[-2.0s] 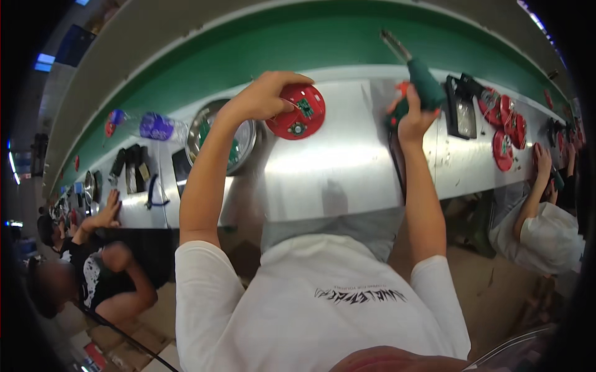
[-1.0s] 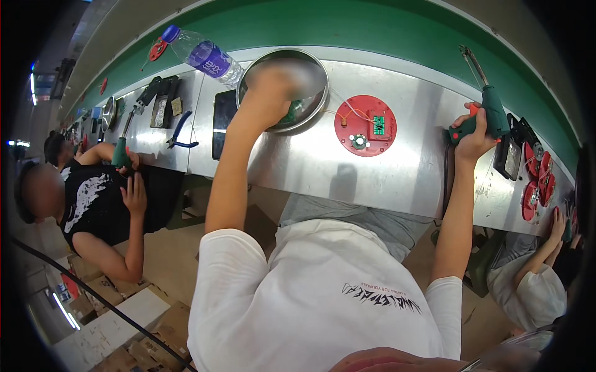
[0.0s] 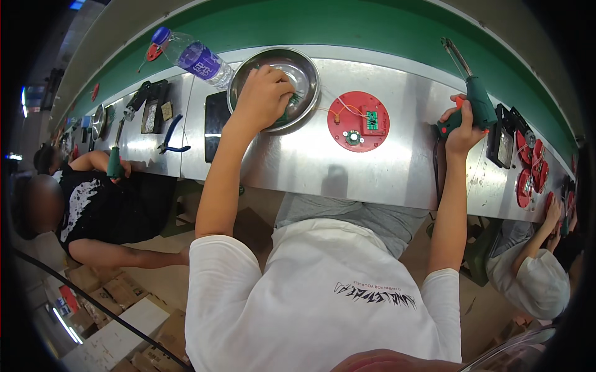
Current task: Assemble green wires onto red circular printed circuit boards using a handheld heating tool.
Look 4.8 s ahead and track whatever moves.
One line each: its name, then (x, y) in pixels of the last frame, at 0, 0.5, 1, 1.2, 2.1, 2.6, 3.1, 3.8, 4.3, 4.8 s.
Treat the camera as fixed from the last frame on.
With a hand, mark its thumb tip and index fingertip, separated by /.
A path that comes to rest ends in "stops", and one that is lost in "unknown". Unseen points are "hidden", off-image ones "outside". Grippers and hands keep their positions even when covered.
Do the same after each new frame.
green soldering gun: (480, 100) (472, 151) (431, 184) (427, 187) (435, 179) (442, 185) (435, 185) (459, 180) (520, 146) (497, 106)
red circular board: (359, 121) (359, 121) (359, 121) (359, 121) (359, 121) (359, 121) (359, 121) (359, 121) (358, 117) (380, 79)
thin green wire: hidden (331, 91) (373, 122) (370, 122) (367, 123) (367, 123) (365, 126) (365, 125) (366, 81) (364, 39)
left hand: (286, 94)/(290, 91) (311, 96)/(312, 90) (356, 123)/(357, 119) (357, 125)/(358, 121) (361, 125)/(361, 121) (360, 126)/(362, 122) (358, 131)/(361, 125) (358, 131)/(362, 126) (355, 131)/(357, 125) (372, 76)/(379, 58)
right hand: (467, 101)/(463, 91) (455, 159)/(456, 136) (414, 195)/(417, 179) (410, 198)/(415, 187) (419, 193)/(420, 174) (421, 195)/(426, 175) (414, 196)/(419, 182) (441, 191)/(442, 169) (510, 147)/(500, 129) (489, 100)/(480, 92)

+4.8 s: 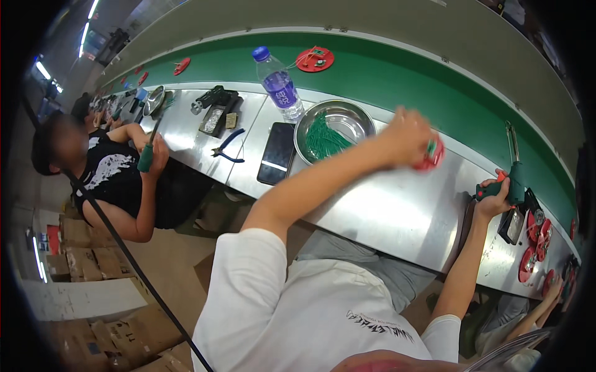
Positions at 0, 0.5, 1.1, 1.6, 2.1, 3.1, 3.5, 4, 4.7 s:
green soldering gun: (515, 182) (513, 180) (514, 176) (512, 173) (514, 178) (447, 268) (449, 266) (457, 269) (452, 273)
red circular board: (426, 151) (467, 114) stops
red circular board: (315, 60) (335, 57) (406, 203) (394, 200) stops
thin green wire: (421, 113) (424, 80) (424, 80) (424, 80) (424, 80) hidden hidden hidden hidden
thin green wire: hidden hidden hidden hidden (353, 134) (395, 204) stops
left hand: (416, 143)/(425, 128) (335, 51)/(323, 49) (408, 194)/(402, 186) (337, 142)/(336, 139) (347, 131)/(348, 126) (390, 206)/(391, 202) stops
right hand: (508, 177)/(503, 169) (507, 177)/(502, 171) (506, 172)/(501, 168) (504, 170)/(500, 166) (505, 176)/(503, 167) (427, 275)/(433, 266) (428, 273)/(435, 263) (436, 274)/(446, 256) (430, 276)/(437, 266)

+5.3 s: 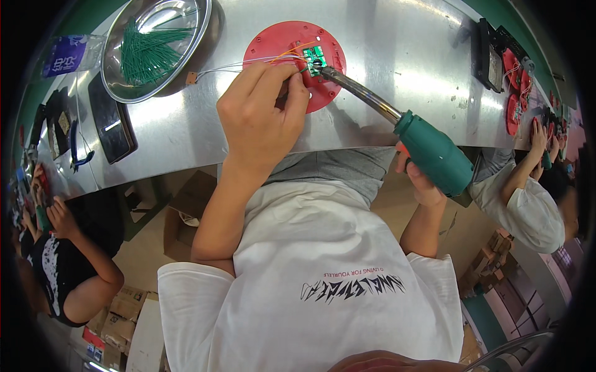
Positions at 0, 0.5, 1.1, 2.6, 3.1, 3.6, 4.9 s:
green soldering gun: (431, 151) (428, 148) (458, 145) (474, 115) (531, 65) (473, 3) outside
left hand: (297, 78)/(295, 73) (296, 77)/(295, 75) (297, 76)/(295, 75) (327, 30)/(326, 27) (160, 27)/(160, 6) (390, 16)/(378, 23) (420, 30)/(412, 23)
right hand: (399, 164)/(404, 148) (402, 165)/(404, 130) (435, 161)/(429, 130) (463, 117)/(448, 102) (521, 64)/(500, 31) (465, 4)/outside (455, 13)/outside

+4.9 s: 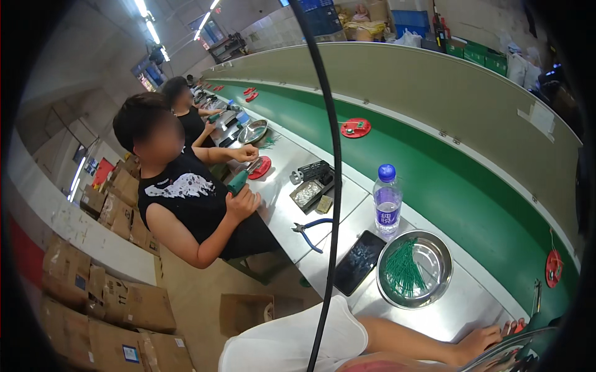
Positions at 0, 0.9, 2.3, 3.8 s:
green soldering gun: (533, 324) (537, 326) hidden (527, 334)
right hand: (517, 344)/(520, 330) (520, 346)/(524, 332) (511, 330)/(511, 316) (517, 334)/(521, 322)

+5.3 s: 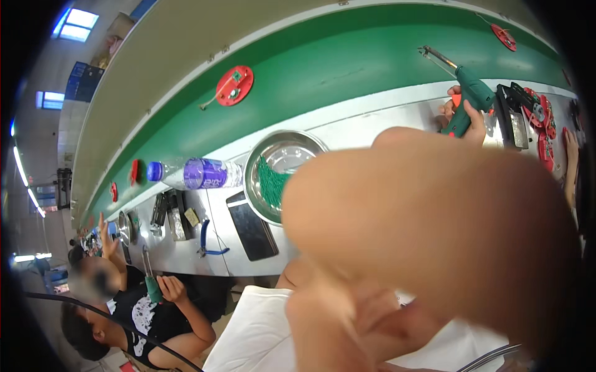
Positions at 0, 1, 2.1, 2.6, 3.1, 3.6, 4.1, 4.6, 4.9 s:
green soldering gun: (474, 88) (466, 81) (471, 82) (471, 82) (511, 146) (505, 180) (506, 179) (466, 239) (454, 236)
red circular board: (234, 86) (254, 66) (374, 204) stops
thin green wire: hidden hidden hidden hidden hidden (306, 168) (306, 164) (377, 209) (377, 199)
left hand: (460, 97)/(472, 53) (252, 63)/(240, 63) (359, 199)/(355, 183) (294, 169)/(291, 168) (279, 165)/(277, 160) (302, 173)/(297, 168) (299, 172)/(296, 169) (371, 214)/(371, 210) (373, 205)/(372, 203)
right hand: (464, 97)/(451, 85) (460, 92)/(447, 84) (464, 90)/(451, 82) (463, 91)/(450, 81) (500, 160)/(487, 131) (498, 193)/(482, 174) (500, 192)/(483, 175) (448, 253)/(450, 237) (438, 253)/(440, 243)

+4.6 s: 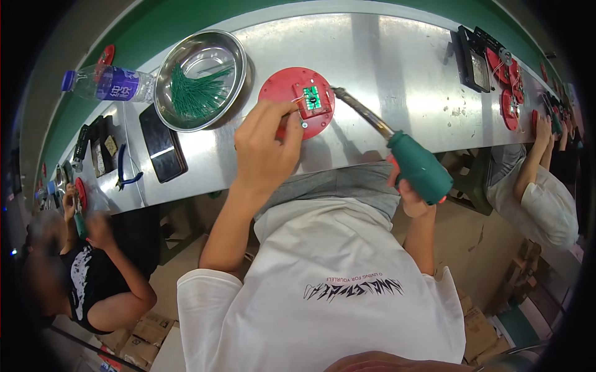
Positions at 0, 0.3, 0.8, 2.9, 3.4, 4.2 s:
green soldering gun: (417, 165) (401, 160) (403, 156) (449, 123) (459, 46) (449, 42)
red circular board: (296, 102) (296, 102) (296, 102) (296, 102) (318, 83) outside
red circular board: (106, 57) (106, 57) (106, 57) (106, 57) (106, 57) outside
left hand: (293, 114)/(292, 108) (298, 111)/(297, 107) (301, 108)/(299, 104) (300, 113)/(304, 103) (329, 100)/(321, 75) outside
right hand: (394, 179)/(397, 159) (381, 179)/(384, 167) (385, 175)/(384, 161) (434, 138)/(425, 108) (446, 46)/(431, 39) (438, 44)/(426, 38)

